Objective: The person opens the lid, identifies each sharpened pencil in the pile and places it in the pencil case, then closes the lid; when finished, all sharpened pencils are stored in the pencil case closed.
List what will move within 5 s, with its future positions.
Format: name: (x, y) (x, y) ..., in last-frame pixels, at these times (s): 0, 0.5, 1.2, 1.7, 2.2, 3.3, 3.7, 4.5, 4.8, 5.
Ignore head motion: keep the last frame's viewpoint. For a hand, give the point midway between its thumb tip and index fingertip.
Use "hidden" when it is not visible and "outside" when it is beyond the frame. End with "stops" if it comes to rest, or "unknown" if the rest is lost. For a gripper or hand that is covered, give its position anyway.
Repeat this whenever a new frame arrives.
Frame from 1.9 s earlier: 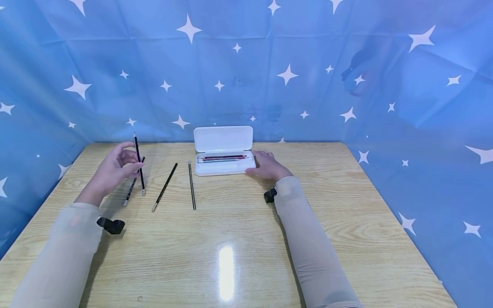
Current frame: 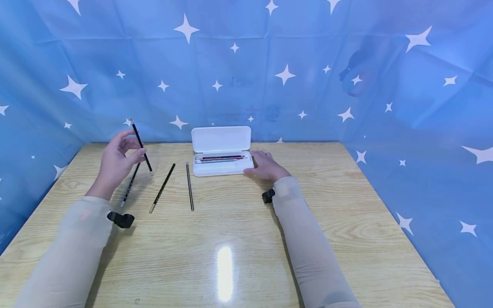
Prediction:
black sharpened pencil: (142, 148) (152, 141) (174, 137) (186, 136) (192, 138) (217, 148) (225, 155) (222, 157) stops
left hand: (147, 139) (157, 134) (179, 130) (192, 130) (198, 132) (224, 150) (229, 159) (226, 154) (212, 132) (204, 130)

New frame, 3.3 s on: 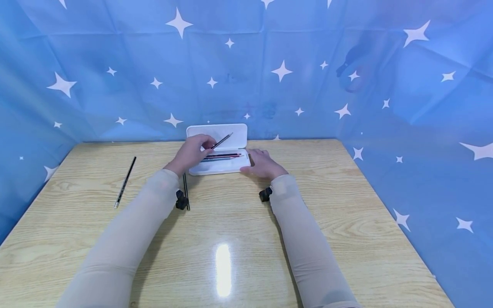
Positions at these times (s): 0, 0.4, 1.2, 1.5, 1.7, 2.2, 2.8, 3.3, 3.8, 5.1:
black sharpened pencil: (213, 146) (222, 154) (218, 155) (218, 155) (218, 155) (218, 155) (218, 155) (218, 155) (218, 155) hidden
left hand: (221, 148) (225, 158) (222, 152) (207, 130) (199, 128) (198, 129) (198, 143) (198, 147) (199, 152) (199, 157)
right hand: (248, 158) (248, 158) (247, 159) (247, 158) (248, 158) (248, 158) (249, 158) (255, 142) (253, 144) (249, 156)

